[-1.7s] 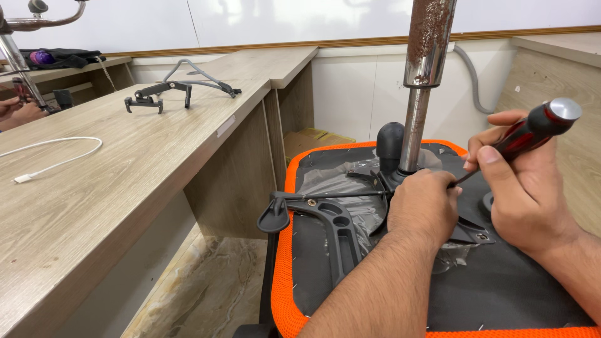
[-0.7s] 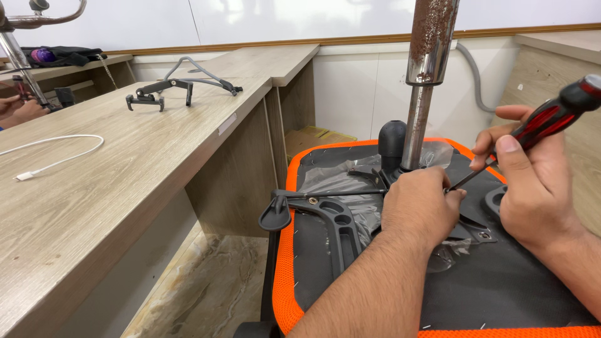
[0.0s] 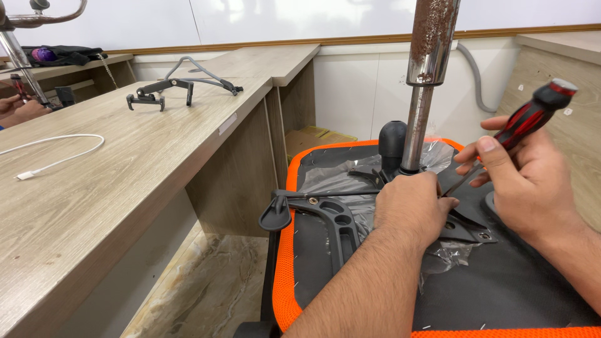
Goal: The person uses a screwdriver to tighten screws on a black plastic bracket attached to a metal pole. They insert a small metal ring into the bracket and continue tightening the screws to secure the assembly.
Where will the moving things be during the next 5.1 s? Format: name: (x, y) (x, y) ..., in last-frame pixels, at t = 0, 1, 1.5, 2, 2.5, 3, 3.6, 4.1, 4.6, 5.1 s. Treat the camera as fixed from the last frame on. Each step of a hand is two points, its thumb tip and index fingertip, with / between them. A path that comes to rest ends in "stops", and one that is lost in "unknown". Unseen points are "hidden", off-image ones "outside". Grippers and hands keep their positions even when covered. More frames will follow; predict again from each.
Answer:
red and black screwdriver: (514, 133) (533, 115) (524, 119) (527, 123) (518, 127) (513, 130) (500, 128) (500, 131) (491, 134) (511, 128)
left hand: (458, 204)/(434, 200) (497, 218)/(480, 207) (498, 218)/(482, 209) (477, 211)/(465, 203) (495, 224)/(480, 212) (497, 229)/(483, 219) (503, 226)/(486, 215) (500, 228)/(488, 217) (500, 230)/(489, 218) (503, 223)/(489, 215)
right hand: (487, 141)/(486, 126) (517, 122)/(503, 121) (508, 130)/(498, 128) (513, 133)/(498, 128) (510, 132)/(495, 130) (502, 139)/(496, 146) (487, 141)/(491, 146) (488, 139)/(490, 137) (481, 143)/(479, 145) (500, 136)/(479, 143)

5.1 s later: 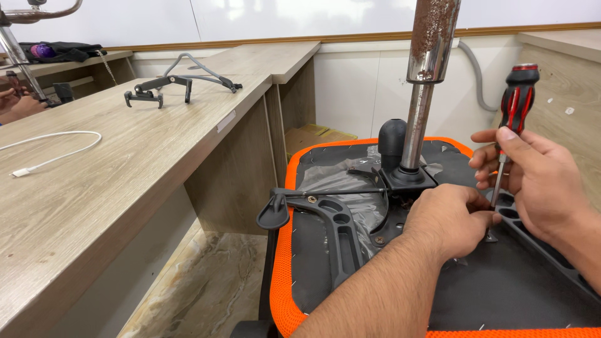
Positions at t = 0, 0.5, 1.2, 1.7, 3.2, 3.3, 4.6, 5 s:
red and black screwdriver: (511, 126) (496, 128) (510, 124) (507, 130) (496, 130) (492, 128) (502, 124) (504, 123)
left hand: (501, 221)/(487, 213) (502, 221)/(488, 212) (503, 222)/(486, 212) (501, 223)/(490, 211) (501, 235)/(486, 219) (503, 234)/(488, 217) (504, 230)/(487, 217) (504, 226)/(488, 216)
right hand: (500, 133)/(479, 141) (496, 136)/(479, 143) (515, 130)/(491, 129) (520, 115)/(493, 116) (500, 119)/(482, 119) (490, 123)/(485, 122) (499, 128)/(491, 125) (503, 125)/(495, 124)

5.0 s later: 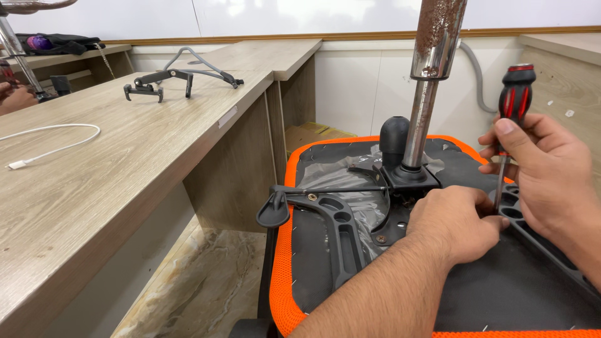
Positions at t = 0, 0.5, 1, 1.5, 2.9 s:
red and black screwdriver: (510, 122) (509, 125) (526, 124) (515, 126) (532, 133)
left hand: (508, 227)/(491, 216) (510, 211)/(495, 207) (512, 205)/(503, 204) (510, 200)/(502, 201) (510, 212)/(500, 206)
right hand: (510, 124)/(501, 123) (504, 129)/(497, 126) (517, 124)/(496, 127) (510, 132)/(496, 138) (509, 134)/(507, 133)

